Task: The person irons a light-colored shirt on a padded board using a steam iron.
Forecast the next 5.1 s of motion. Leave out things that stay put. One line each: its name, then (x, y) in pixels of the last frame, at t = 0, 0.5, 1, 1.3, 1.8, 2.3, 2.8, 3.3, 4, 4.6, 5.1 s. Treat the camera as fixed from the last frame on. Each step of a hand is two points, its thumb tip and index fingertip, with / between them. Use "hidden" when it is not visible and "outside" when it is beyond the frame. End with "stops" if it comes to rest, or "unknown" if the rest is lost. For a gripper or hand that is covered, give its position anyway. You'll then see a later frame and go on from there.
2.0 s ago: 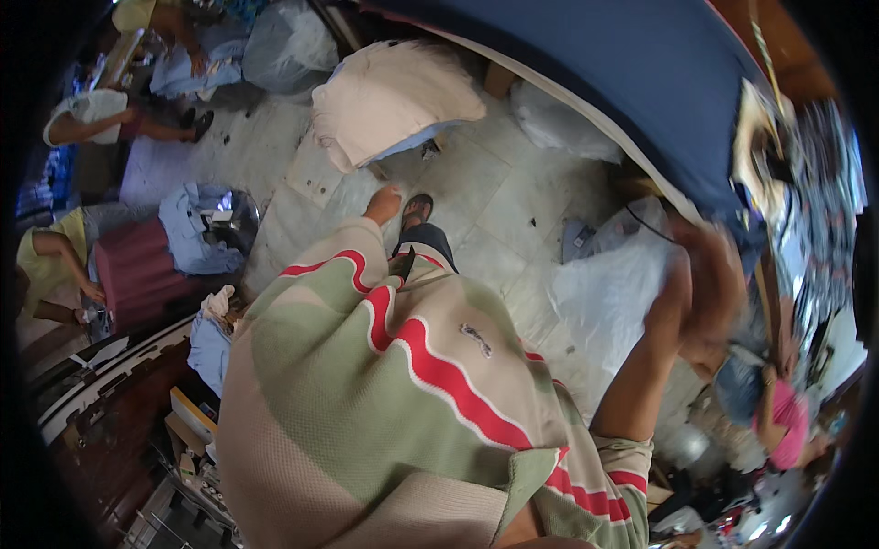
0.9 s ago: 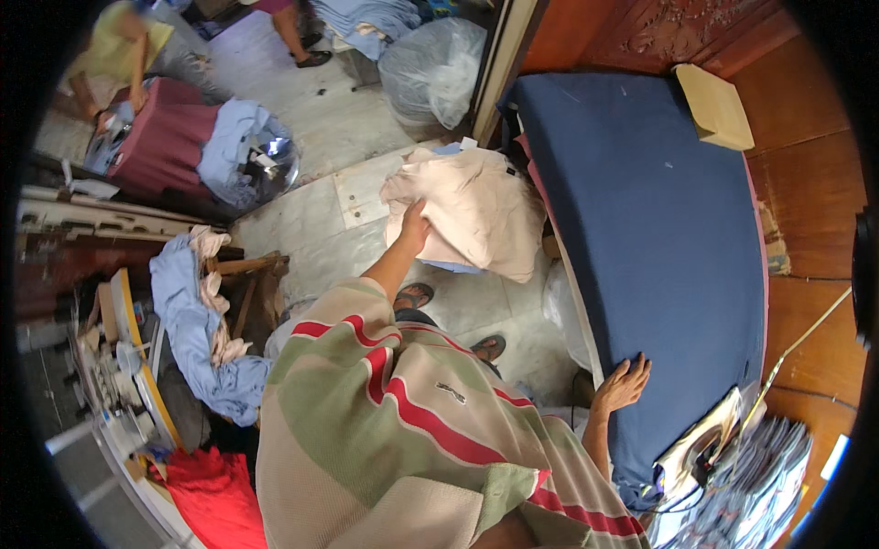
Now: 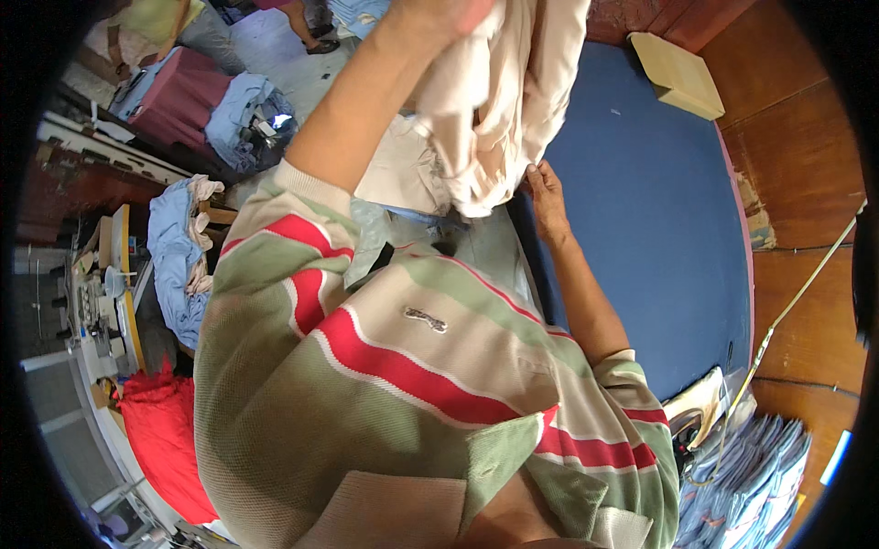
cream button-neck shirt: (497, 96) (634, 164) (642, 188) (648, 176) (677, 195) (712, 259) (687, 263) hidden (648, 193) (637, 196) (637, 196)
left hand: outside outside (437, 174)/(439, 161) (558, 159)/(569, 148) (648, 143)/(645, 140) (615, 156)/(629, 130) (679, 65)/(692, 80) outside (537, 121)/(525, 99) (453, 200)/(450, 181) (349, 327)/(343, 318)
right hand: (524, 166)/(517, 169) (778, 192)/(748, 178) (628, 238)/(643, 224) (628, 240)/(646, 224) (619, 155)/(652, 140) (817, 334)/(820, 304) (771, 391)/(772, 381) unknown

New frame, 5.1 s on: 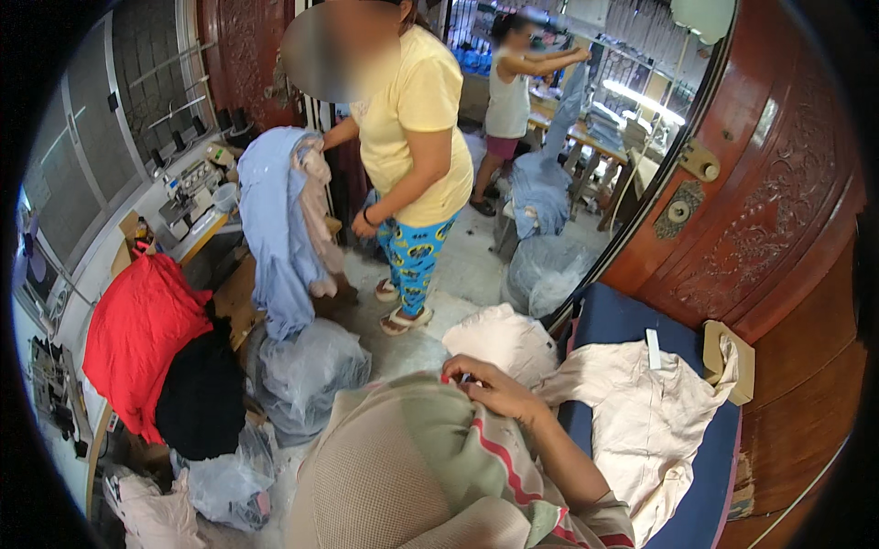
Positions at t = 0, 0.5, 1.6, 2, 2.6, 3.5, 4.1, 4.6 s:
cream button-neck shirt: (646, 419) (646, 419) (640, 488) (643, 457) (642, 460) (614, 490) (606, 474) (603, 489)
left hand: (347, 409)/(347, 400) (344, 416)/(345, 409) (570, 369)/(577, 353) (580, 351)/(583, 336) (613, 373)/(626, 362) (680, 410)/(691, 413) (667, 348)/(667, 342) (680, 407)/(683, 416)
right hand: (461, 391)/(446, 382) (478, 436)/(451, 410) outside outside outside outside outside outside

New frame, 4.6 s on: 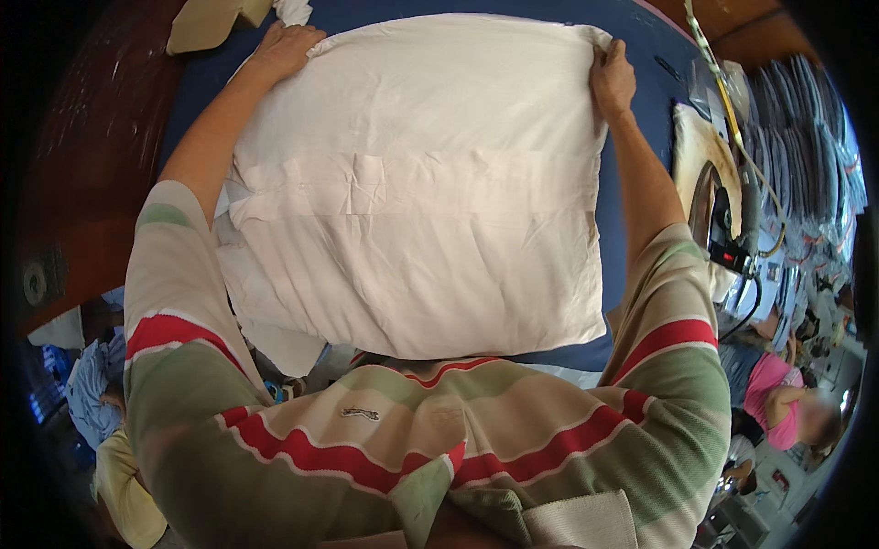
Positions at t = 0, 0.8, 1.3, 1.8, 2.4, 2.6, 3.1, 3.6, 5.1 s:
cream button-neck shirt: (426, 185) (420, 185) (424, 182) (421, 195) (424, 196) (424, 196) (417, 186) (391, 176) (437, 156)
left hand: (304, 46)/(325, 33) (246, 103)/(233, 102) (311, 35)/(323, 17) (263, 88)/(255, 66) (303, 157)/(293, 121) (312, 198)/(303, 163) (260, 281)/(250, 283) (228, 223)/(214, 196) (244, 216)/(235, 211)
right hand: (595, 48)/(608, 51) (569, 99)/(579, 73) (591, 30)/(595, 29) (571, 84)/(581, 55) (564, 166)/(577, 129) (547, 229)/(556, 191) (627, 278)/(628, 279) (590, 278)/(604, 264) (603, 289)/(613, 286)

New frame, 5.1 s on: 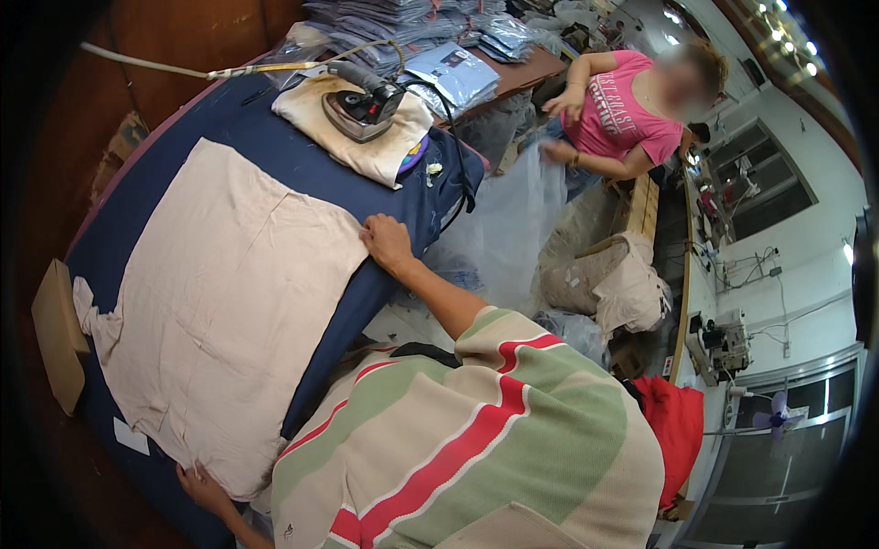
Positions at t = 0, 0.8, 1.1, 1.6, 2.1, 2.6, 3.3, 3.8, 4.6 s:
cream button-neck shirt: (220, 309) (224, 316) (216, 300) (228, 279) (220, 311) (220, 311) (220, 311) (219, 323) (225, 309)
left hand: (192, 463)/(188, 468) (196, 476)/(187, 479) (175, 449)/(166, 446) (321, 323)/(311, 310) (381, 366)/(369, 362) (395, 368)/(383, 362) (370, 420)/(355, 413) (289, 390)/(267, 378) (154, 315)/(143, 300)
right hand: (365, 232)/(369, 223) (373, 243)/(379, 239) (362, 246)/(370, 242) (360, 254)/(361, 238) (481, 299)/(470, 291) (504, 279)/(497, 277) (422, 261)/(416, 258) (289, 190)/(291, 183) (207, 186)/(205, 171)

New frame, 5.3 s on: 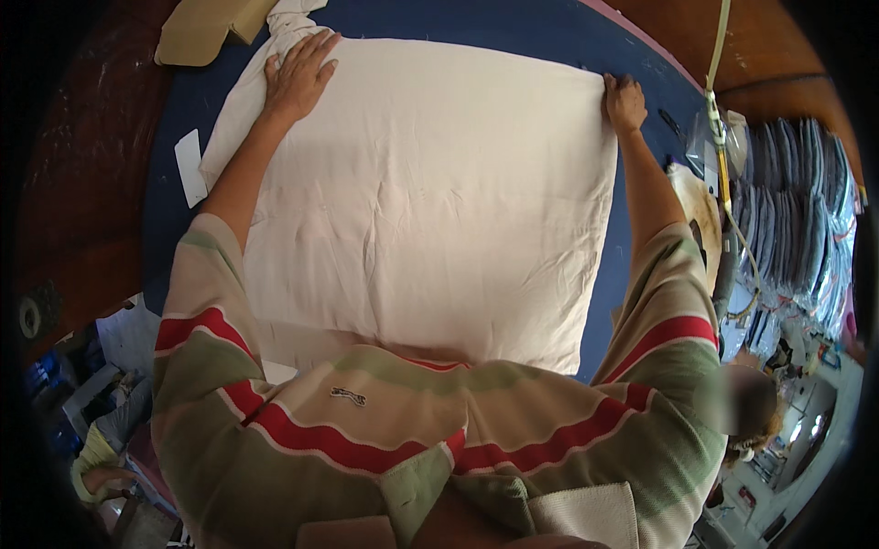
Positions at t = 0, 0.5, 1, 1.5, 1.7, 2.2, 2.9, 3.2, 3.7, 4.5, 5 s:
cream button-neck shirt: (426, 199) (364, 235) (364, 235) (364, 235) (364, 235) (353, 244) (355, 261) (356, 255) (359, 242) (364, 240) (366, 236)
steam iron: (714, 261) (696, 270) (643, 218) (545, 145) (392, 128) (246, 124) (225, 185) (213, 193) (230, 191) (222, 167) (261, 108)
left hand: (329, 64)/(334, 36) (355, 115)/(363, 66) (498, 493)/(606, 538) (209, 139)/(185, 127) (194, 153)/(170, 144) (225, 167)/(218, 157) (222, 268)/(213, 269) (225, 273)/(214, 273) (221, 276)/(213, 275) (223, 275)/(215, 274) (217, 273)/(202, 270)
right hand: (606, 76)/(620, 75) (686, 214)/(714, 200) (721, 283)/(726, 279) (557, 131)/(556, 81) (391, 98)/(392, 57) (222, 101)/(249, 64) (206, 160)/(215, 118) (194, 174)/(206, 126) (230, 182)/(233, 135) (212, 149)/(228, 104) (230, 93)/(259, 58)

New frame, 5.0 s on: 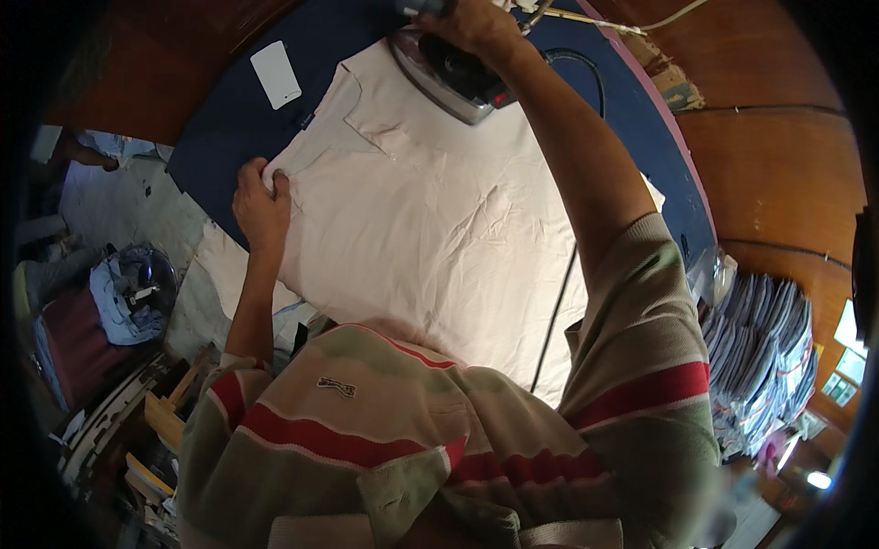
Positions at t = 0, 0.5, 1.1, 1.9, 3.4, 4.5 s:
cream button-neck shirt: (439, 220) (457, 221) (471, 209) (481, 222) stops
steam iron: (450, 66) (566, 180) (559, 110) (601, 233) (637, 244) (575, 216)
left hand: (275, 177)/(262, 165) (393, 97)/(391, 63) (488, 43)/(497, 34) (514, 103)/(524, 75) (494, 81)/(509, 56) (499, 75)/(514, 61)
right hand: (416, 31)/(447, 22) (569, 149)/(585, 144) (554, 66)/(576, 69) (594, 233)/(610, 215) (646, 229)/(658, 225) (570, 219)/(586, 196)

